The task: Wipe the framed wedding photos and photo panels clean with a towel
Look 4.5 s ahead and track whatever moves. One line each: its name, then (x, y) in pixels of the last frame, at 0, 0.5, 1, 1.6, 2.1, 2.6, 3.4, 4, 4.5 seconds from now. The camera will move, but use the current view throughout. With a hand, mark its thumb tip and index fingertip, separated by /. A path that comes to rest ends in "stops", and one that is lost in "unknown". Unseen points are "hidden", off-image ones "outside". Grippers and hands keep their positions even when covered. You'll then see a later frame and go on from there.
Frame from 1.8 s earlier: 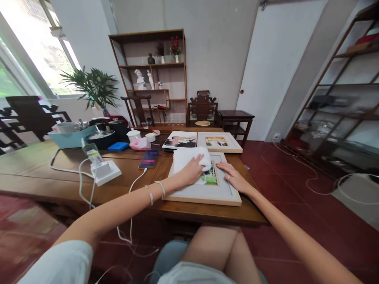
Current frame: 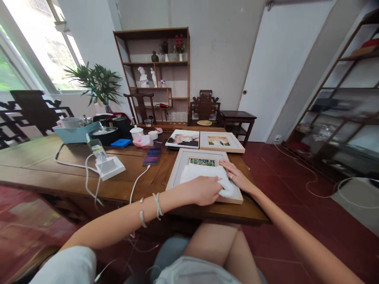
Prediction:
white towel: (205, 178) (210, 151) (190, 158) (180, 153) (179, 154) (178, 173) (177, 177) (182, 154) (184, 183)
left hand: (217, 194)/(215, 194) (216, 159)/(219, 159) (197, 168)/(198, 170) (182, 157)/(186, 158) (190, 166)/(188, 166) (194, 187)/(191, 186) (192, 194)/(191, 195) (196, 161)/(194, 161) (204, 198)/(199, 199)

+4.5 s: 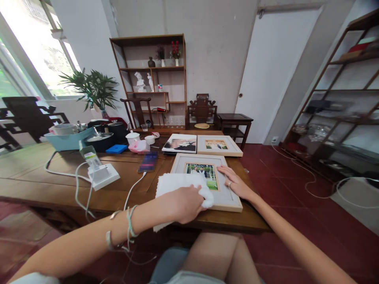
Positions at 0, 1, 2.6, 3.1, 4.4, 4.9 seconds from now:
white towel: (181, 190) (196, 191) (166, 163) (203, 159) (176, 168) (180, 167)
left hand: (202, 207)/(197, 208) (215, 208)/(205, 209) (176, 151)/(173, 156) (211, 169)/(213, 169) (184, 180)/(186, 182) (187, 180)/(191, 178)

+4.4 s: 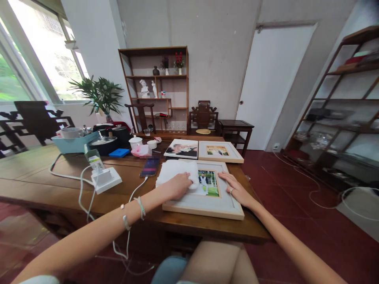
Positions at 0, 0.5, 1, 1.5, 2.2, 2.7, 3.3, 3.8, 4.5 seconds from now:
white towel: (178, 174) (182, 172) (180, 167) (180, 188) (178, 184) (181, 180) (186, 175) (196, 184) (199, 179)
left hand: (185, 186)/(187, 188) (188, 186)/(192, 184) (186, 177)/(189, 175) (185, 210)/(191, 204) (182, 204)/(187, 202) (190, 196)/(193, 192) (198, 189)/(198, 189) (210, 202)/(211, 199) (207, 199)/(211, 195)

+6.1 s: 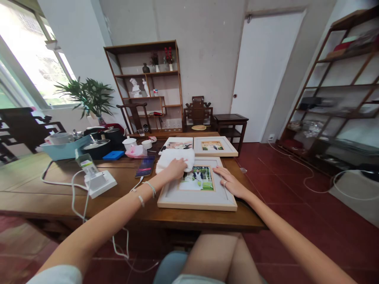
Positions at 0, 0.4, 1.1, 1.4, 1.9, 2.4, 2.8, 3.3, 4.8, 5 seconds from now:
white towel: (175, 161) (167, 186) (175, 162) (173, 167) (174, 183) (178, 164) (179, 191) (183, 161) (183, 159) (171, 162)
left hand: (181, 170)/(184, 170) (176, 199)/(180, 202) (184, 172)/(186, 170) (186, 179)/(185, 178) (190, 197)/(188, 195) (191, 176)/(189, 175) (200, 208)/(195, 207) (199, 169)/(198, 169) (189, 171)/(193, 171) (178, 171)/(182, 171)

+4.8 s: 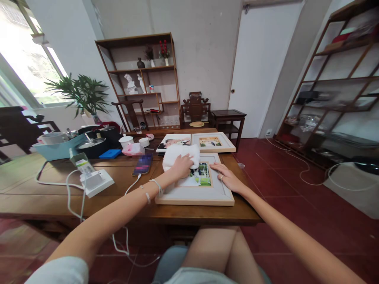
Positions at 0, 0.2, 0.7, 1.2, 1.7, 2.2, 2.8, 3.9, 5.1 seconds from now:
white towel: (181, 156) (169, 159) (198, 174) (179, 183) (168, 153) (170, 159) (174, 178) (173, 170) (174, 164)
left hand: (187, 168)/(191, 168) (176, 168)/(180, 168) (210, 193)/(213, 187) (186, 203)/(192, 203) (168, 166)/(176, 163) (179, 169)/(182, 167) (188, 189)/(187, 189) (186, 182)/(186, 179) (187, 173)/(188, 171)

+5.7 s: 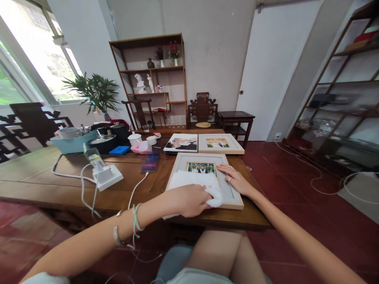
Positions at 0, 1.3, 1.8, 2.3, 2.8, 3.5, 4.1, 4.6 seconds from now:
white towel: (194, 188) (204, 182) (188, 180) (190, 157) (197, 155) (177, 167) (181, 156) hidden
left hand: (209, 204)/(205, 207) (225, 192)/(224, 189) (199, 197)/(199, 200) (199, 165)/(204, 164) (198, 166)/(204, 166) (183, 179)/(187, 182) (190, 168)/(190, 164) unknown

